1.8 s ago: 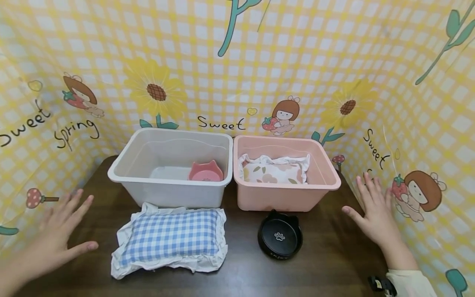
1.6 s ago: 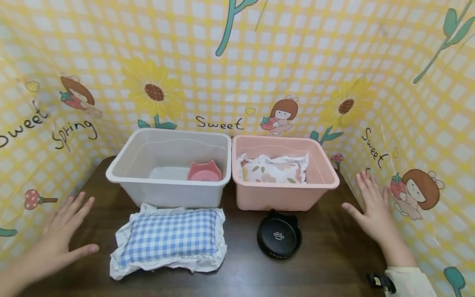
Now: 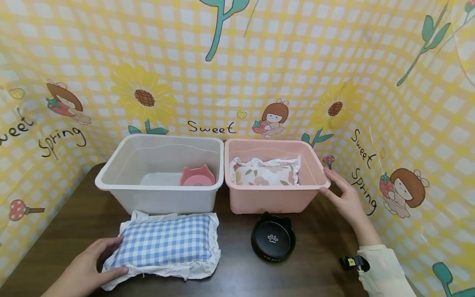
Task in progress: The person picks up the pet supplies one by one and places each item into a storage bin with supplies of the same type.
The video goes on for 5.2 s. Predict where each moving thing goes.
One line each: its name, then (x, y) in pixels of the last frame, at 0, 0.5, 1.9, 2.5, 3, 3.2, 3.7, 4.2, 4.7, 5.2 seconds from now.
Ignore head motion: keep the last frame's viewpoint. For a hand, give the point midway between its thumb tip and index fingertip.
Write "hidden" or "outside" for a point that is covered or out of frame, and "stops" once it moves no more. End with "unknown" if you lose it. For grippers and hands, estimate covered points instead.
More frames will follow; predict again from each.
blue gingham pillow with white frill: (165, 243) (164, 242) (163, 240) (164, 238) (169, 226) (173, 217) (190, 191) (211, 159) (235, 144) (252, 141)
left hand: (120, 253) (120, 251) (110, 248) (107, 244) (105, 228) (105, 218) (124, 186) (152, 153) (185, 138) (207, 131)

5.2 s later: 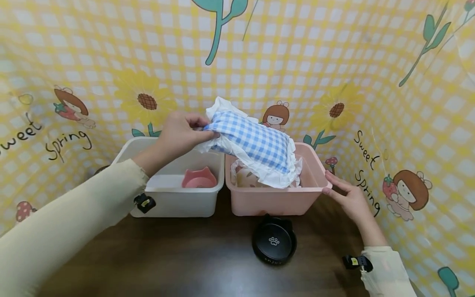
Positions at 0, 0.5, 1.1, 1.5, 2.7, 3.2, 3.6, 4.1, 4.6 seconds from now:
blue gingham pillow with white frill: (252, 144) (262, 146) (269, 148) (273, 157) (276, 166) (275, 168) (272, 171) stops
left hand: (207, 134) (225, 137) (236, 141) (243, 149) (249, 164) (248, 171) (244, 172) (244, 174) (245, 184)

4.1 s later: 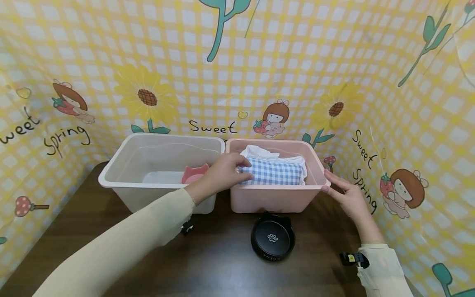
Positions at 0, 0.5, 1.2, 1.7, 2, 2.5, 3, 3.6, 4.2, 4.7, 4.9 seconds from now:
left hand: (244, 171) (245, 181) (249, 206) (250, 218) (251, 220) (250, 220) (250, 220) (256, 218) stops

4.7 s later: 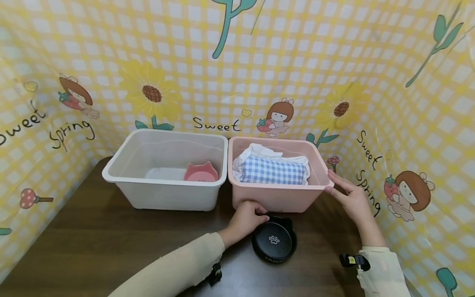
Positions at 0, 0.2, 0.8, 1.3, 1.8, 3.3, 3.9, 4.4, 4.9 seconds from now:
black pet bowl with paw print: (274, 239) (274, 240) (272, 241) (265, 238) (256, 228) (194, 162) (168, 152) (161, 155) (158, 163)
left hand: (260, 215) (259, 215) (259, 215) (257, 209) (250, 199) (189, 137) (164, 130) (156, 134) (153, 146)

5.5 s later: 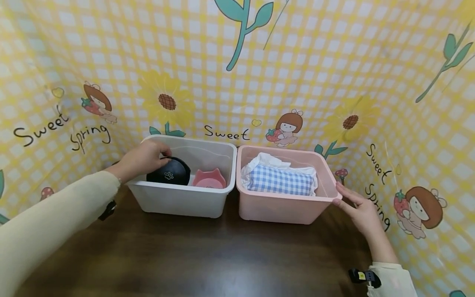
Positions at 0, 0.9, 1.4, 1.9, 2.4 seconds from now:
left hand: (165, 159) (165, 162) (164, 158) (158, 151) (140, 154)

